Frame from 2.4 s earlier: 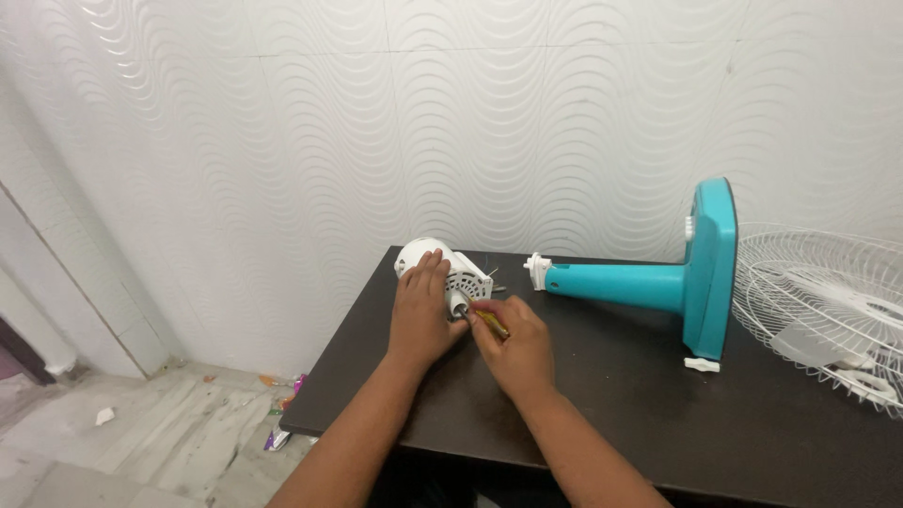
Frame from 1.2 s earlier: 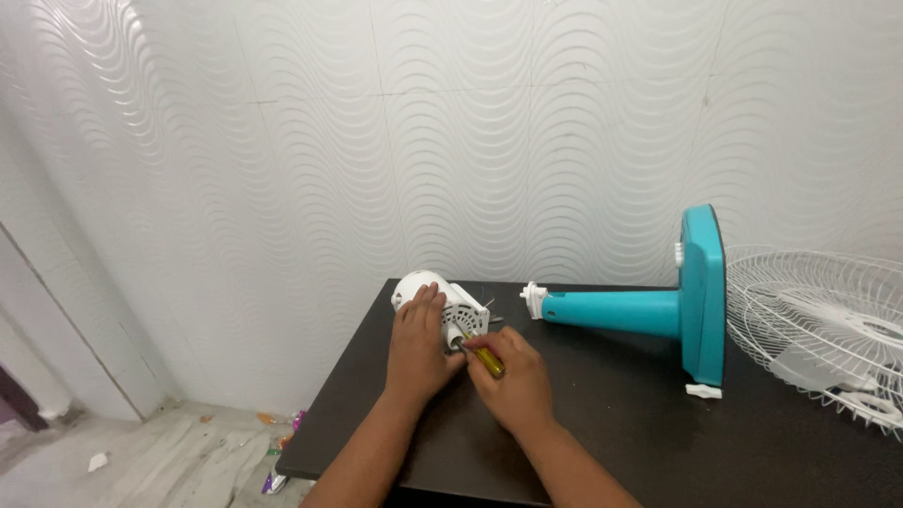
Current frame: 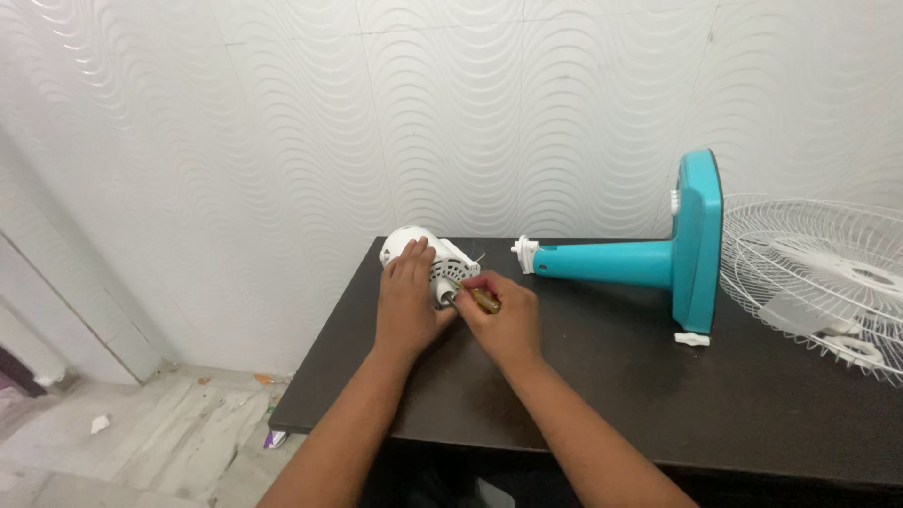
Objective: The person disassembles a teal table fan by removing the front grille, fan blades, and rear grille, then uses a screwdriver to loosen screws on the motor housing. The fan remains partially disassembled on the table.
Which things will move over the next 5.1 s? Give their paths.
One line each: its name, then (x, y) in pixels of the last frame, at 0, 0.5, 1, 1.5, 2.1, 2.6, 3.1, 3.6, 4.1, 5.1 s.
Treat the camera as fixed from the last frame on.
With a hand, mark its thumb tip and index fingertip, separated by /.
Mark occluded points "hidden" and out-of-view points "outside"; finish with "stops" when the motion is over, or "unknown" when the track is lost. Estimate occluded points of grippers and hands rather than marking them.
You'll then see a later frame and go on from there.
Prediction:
yellow-handled screwdriver: (478, 296) (482, 281) (484, 279) (487, 275) (471, 284) (473, 267) (458, 238) (443, 231) (477, 243) (490, 258)
left hand: (454, 300)/(430, 248) (454, 296)/(425, 246) (446, 293)/(430, 235) (428, 272)/(426, 240) (424, 276)/(427, 243) (431, 282)/(433, 249) (430, 286)/(434, 254) (432, 284)/(436, 250) (435, 281)/(435, 249) (433, 275)/(433, 243)
right hand: (462, 290)/(469, 285) (469, 275)/(473, 275) (469, 264)/(472, 268) (476, 262)/(475, 270) (459, 282)/(460, 276) (467, 269)/(467, 260) (454, 245)/(464, 202) (438, 234)/(441, 201) (474, 237)/(487, 215) (496, 250)/(504, 243)

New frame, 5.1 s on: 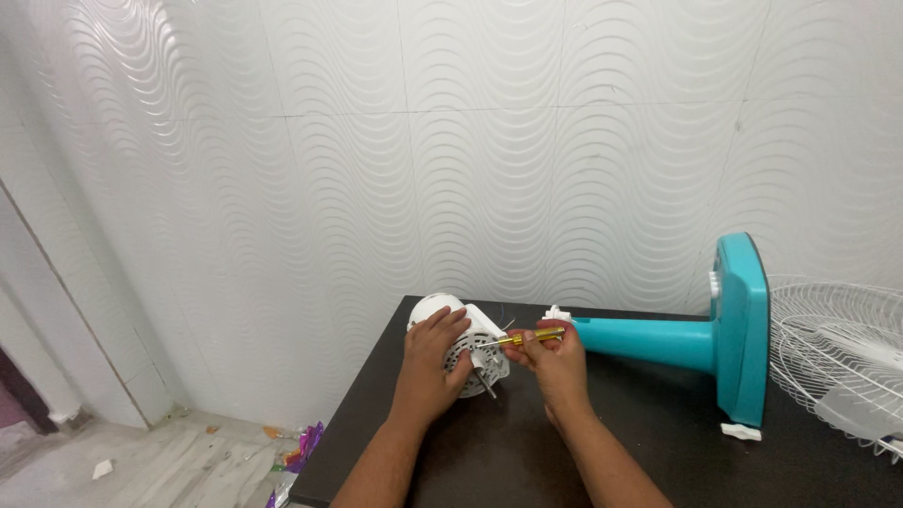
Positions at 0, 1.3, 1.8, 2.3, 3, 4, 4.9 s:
yellow-handled screwdriver: (523, 337) (517, 343) (525, 337) (526, 338) (517, 338) (491, 303) (499, 349)
left hand: (466, 353)/(467, 320) (464, 354)/(467, 322) (465, 354)/(468, 323) (465, 357)/(468, 326) (463, 353)/(469, 322) (463, 353)/(468, 322) (457, 371)/(467, 314)
right hand: (529, 330)/(538, 323) (522, 336)/(533, 327) (530, 331)/(540, 323) (531, 332)/(540, 323) (521, 330)/(532, 321) (488, 306)/(497, 267) (471, 353)/(491, 355)

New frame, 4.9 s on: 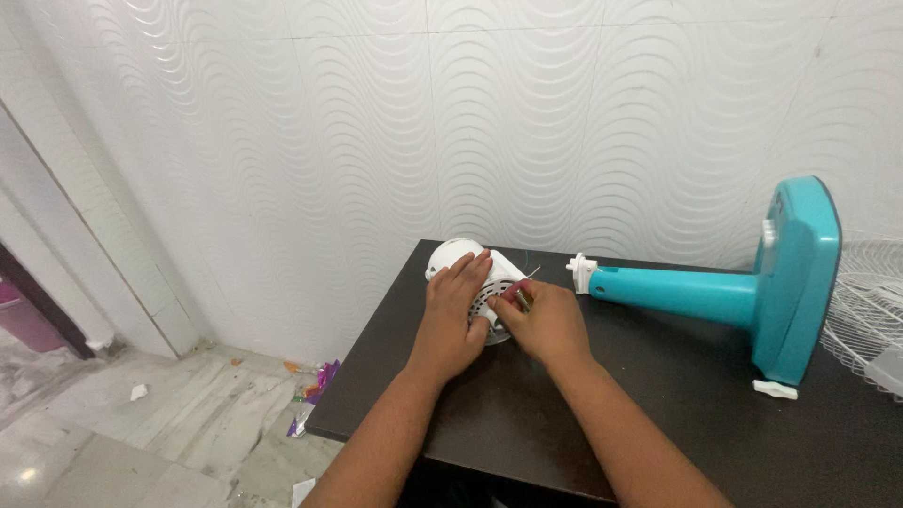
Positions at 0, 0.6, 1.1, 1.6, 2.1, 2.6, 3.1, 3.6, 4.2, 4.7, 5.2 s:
yellow-handled screwdriver: (521, 299) (524, 301) (519, 305) (517, 303) (541, 279) (547, 315) (545, 306) (545, 316) (537, 318) stops
left hand: (475, 320)/(488, 261) (479, 324)/(492, 265) (480, 326)/(491, 268) (476, 324)/(488, 266) (475, 322)/(486, 267) (488, 315)/(487, 274) (481, 330)/(490, 271) (498, 328)/(485, 265) stops
right hand: (490, 302)/(511, 306) (498, 304)/(510, 301) (498, 306)/(504, 298) (495, 306)/(497, 294) (527, 283)/(518, 279) (564, 267)/(554, 288) (539, 298)/(557, 304) (534, 317)/(539, 306) (538, 306)/(540, 311) (540, 305)/(536, 320) (538, 308)/(534, 329)

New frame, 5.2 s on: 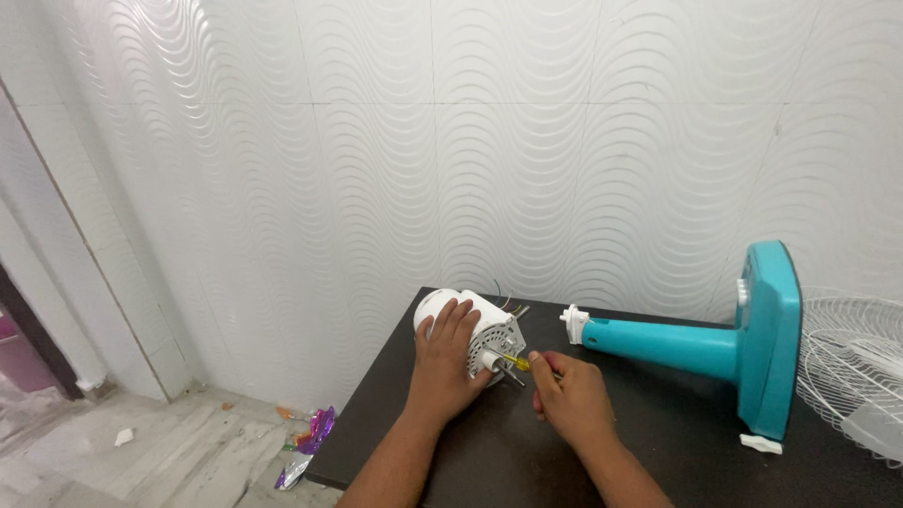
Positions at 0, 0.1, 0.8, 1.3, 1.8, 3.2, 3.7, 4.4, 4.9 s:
yellow-handled screwdriver: (528, 367) (526, 363) (524, 366) (526, 366) (528, 363) (528, 365) (523, 364) (496, 329) (469, 321)
left hand: (492, 368)/(476, 314) (492, 366)/(476, 312) (489, 368)/(475, 314) (489, 369)/(475, 315) (488, 372)/(477, 316) (466, 346)/(463, 319) (472, 338)/(458, 315) (469, 339)/(457, 320) (461, 330)/(458, 319)
right hand: (530, 355)/(526, 375) (526, 358)/(525, 366) (523, 362)/(523, 361) (517, 365)/(518, 353) (520, 368)/(523, 354) (523, 372)/(521, 359) (517, 376)/(512, 363) (489, 340)/(496, 307) (470, 328)/(459, 279)

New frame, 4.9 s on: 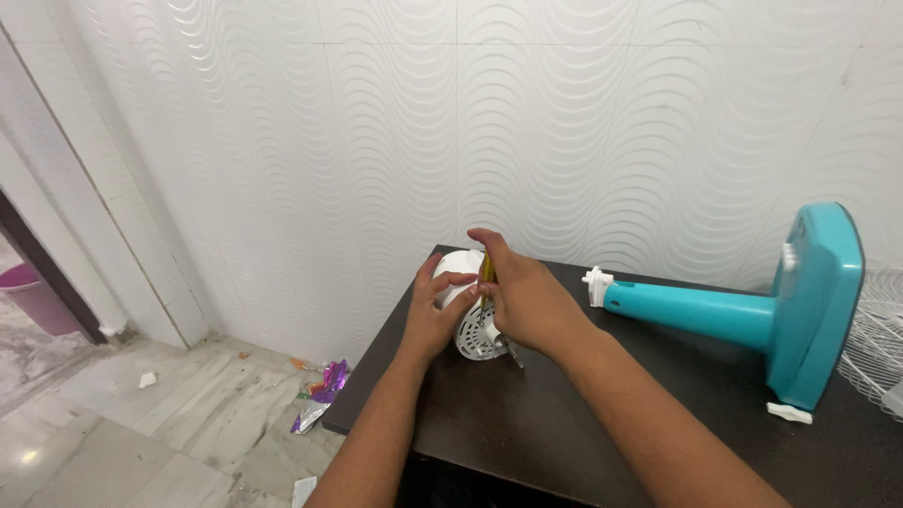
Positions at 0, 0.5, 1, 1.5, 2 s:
yellow-handled screwdriver: (487, 279) (520, 296) (531, 309) (532, 304) (498, 276)
right hand: (488, 287)/(478, 235) (515, 303)/(524, 257) (528, 308)/(547, 277) (527, 303)/(545, 277) (491, 284)/(502, 228)

